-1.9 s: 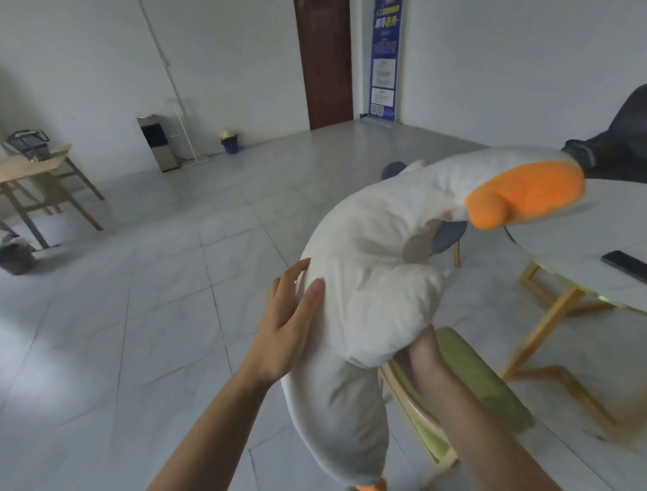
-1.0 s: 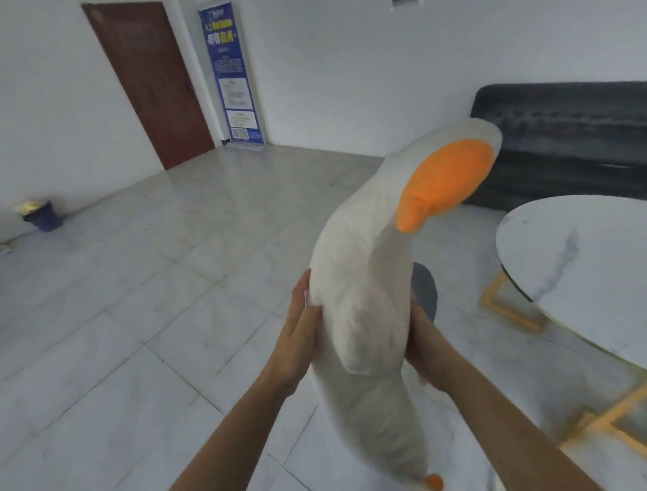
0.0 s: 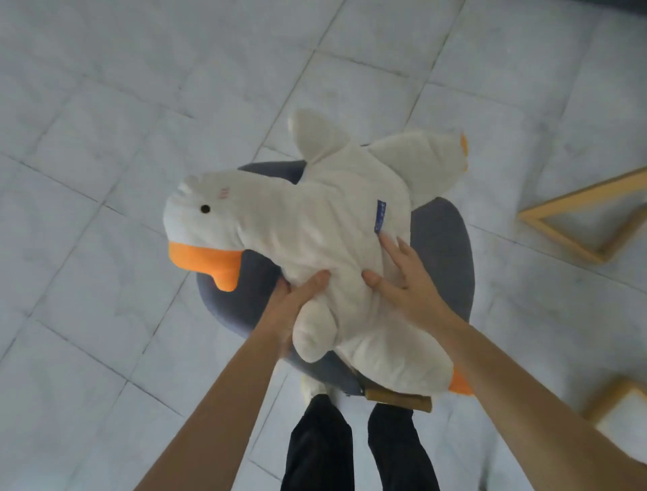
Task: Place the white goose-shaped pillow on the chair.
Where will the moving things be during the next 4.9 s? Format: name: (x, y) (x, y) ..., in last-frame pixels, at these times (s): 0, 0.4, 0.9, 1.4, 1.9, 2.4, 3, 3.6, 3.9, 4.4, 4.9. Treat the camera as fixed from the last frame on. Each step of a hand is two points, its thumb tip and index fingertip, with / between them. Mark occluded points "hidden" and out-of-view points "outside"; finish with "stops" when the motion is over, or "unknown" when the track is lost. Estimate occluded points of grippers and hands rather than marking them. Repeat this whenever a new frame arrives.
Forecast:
white goose plush pillow: (339, 238) (347, 247) (345, 255) (348, 261) (344, 255) (338, 258) (342, 260) (332, 259) (336, 264) (348, 269) (348, 269)
left hand: (326, 277)/(309, 266) (328, 257)/(303, 256) (328, 289)/(309, 293) (353, 242)/(347, 211) (354, 242)/(340, 205) (338, 246)/(324, 214) (338, 243)/(333, 214) (346, 345)/(346, 310) (319, 273)/(311, 237) (318, 291)/(300, 252) outside/(271, 379)
right hand: (365, 269)/(381, 230) (356, 277)/(372, 246) (361, 289)/(372, 260) (360, 289)/(390, 269) (383, 264)/(394, 252) (367, 188)/(393, 178) (362, 288)/(379, 263) (368, 348)/(384, 306) (359, 299)/(390, 270) (405, 344)/(433, 308) outside

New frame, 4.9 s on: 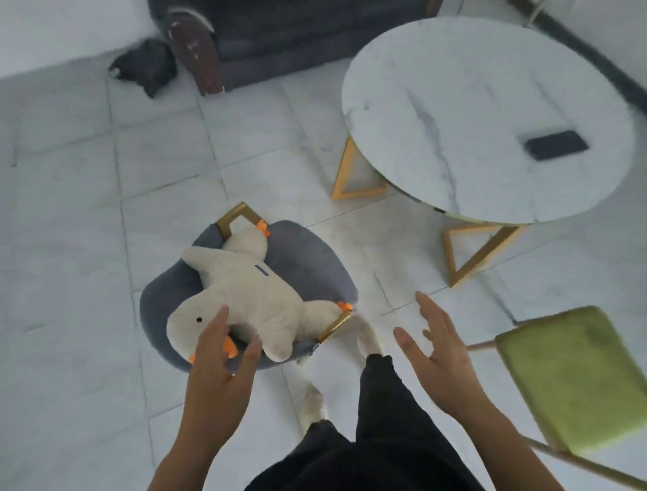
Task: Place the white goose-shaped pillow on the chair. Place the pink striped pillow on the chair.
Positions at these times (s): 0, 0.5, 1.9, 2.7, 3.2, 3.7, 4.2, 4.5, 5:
left hand: (258, 337)/(227, 301) (605, 430)/(583, 373) outside outside outside unknown
right hand: (397, 330)/(415, 292) outside outside outside outside unknown

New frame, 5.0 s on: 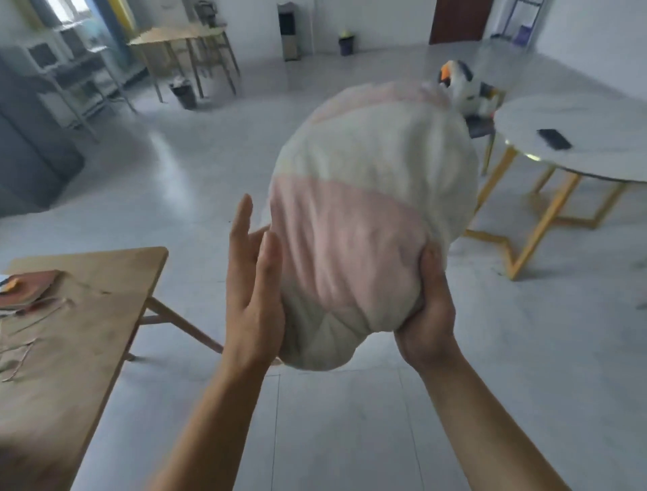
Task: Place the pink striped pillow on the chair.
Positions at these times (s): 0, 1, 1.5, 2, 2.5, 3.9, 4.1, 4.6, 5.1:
pink striped pillow: (364, 218) (457, 129) (415, 144) (399, 178) (390, 169) (384, 175) (382, 176) (381, 178) (387, 182)
left hand: (276, 233)/(252, 197) (433, 108)/(437, 111) (410, 119)/(405, 129) (391, 163)/(387, 167) (393, 151)/(383, 144) (401, 164)/(397, 159) (397, 172)/(391, 164) (399, 186)/(390, 172) (395, 137)/(385, 138)
right hand: (410, 240)/(374, 223) (493, 119)/(472, 121) (434, 135)/(431, 143) (415, 168)/(414, 176) (407, 166)/(411, 174) (406, 173)/(410, 180) (399, 163)/(405, 167) (402, 176)/(405, 178) (423, 144)/(424, 148)

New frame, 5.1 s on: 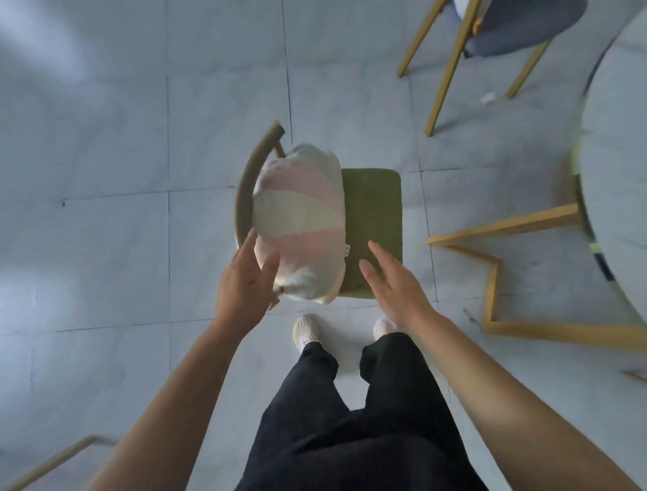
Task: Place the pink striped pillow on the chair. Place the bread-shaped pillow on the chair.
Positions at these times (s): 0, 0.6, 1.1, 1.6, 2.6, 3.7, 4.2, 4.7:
left hand: (275, 253)/(255, 229) outside outside unknown
right hand: (362, 261)/(369, 238) (431, 350)/(399, 259) outside outside unknown

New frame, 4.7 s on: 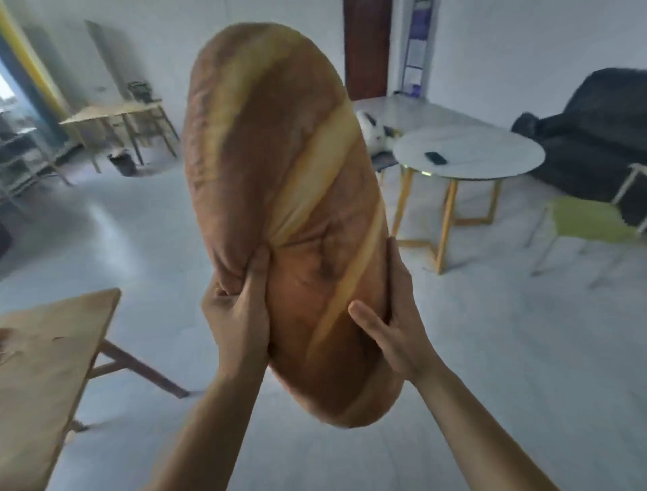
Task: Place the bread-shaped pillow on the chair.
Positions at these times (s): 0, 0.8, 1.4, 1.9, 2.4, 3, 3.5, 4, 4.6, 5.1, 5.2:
bread-shaped pillow: (298, 223) (603, 100) outside (634, 137) (607, 187) (623, 188) (625, 190) (619, 184) (617, 197) (618, 193) (619, 191)
left hand: (261, 250)/(267, 268) (578, 108)/(561, 119) outside (619, 130)/(611, 135) (604, 177)/(591, 182) (616, 186)/(599, 192) (622, 188)/(599, 195) (627, 194)/(595, 195) (622, 202)/(590, 203) (630, 206)/(595, 205) (630, 207)/(593, 208)
right hand: (346, 302)/(392, 231) (607, 140)/outside outside outside (629, 184)/(626, 197) outside/(646, 192) outside (600, 172)/(604, 165) (582, 193)/(584, 187) (598, 191)/(598, 186) (595, 189)/(597, 183)

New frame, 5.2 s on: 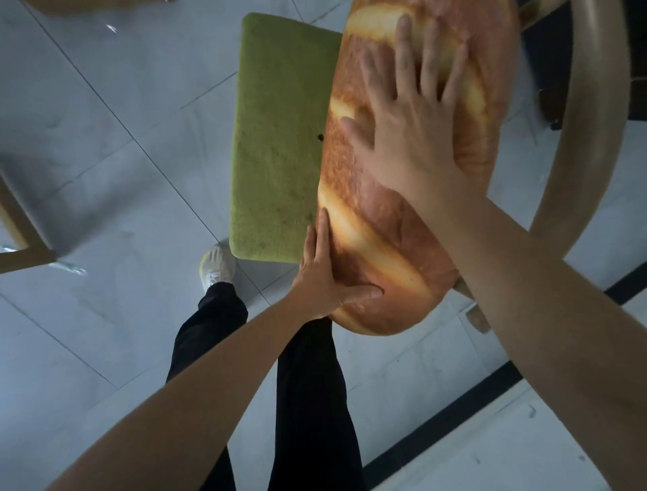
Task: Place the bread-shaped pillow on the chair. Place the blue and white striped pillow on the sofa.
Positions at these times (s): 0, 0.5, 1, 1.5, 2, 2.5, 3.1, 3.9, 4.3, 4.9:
bread-shaped pillow: (409, 162) (413, 164) (410, 199) (410, 199) hidden hidden hidden hidden hidden hidden
left hand: (384, 294)/(320, 205) (382, 302)/(325, 229) unknown
right hand: (345, 119)/(371, 51) (360, 194)/(375, 141) (603, 477)/(571, 321) unknown

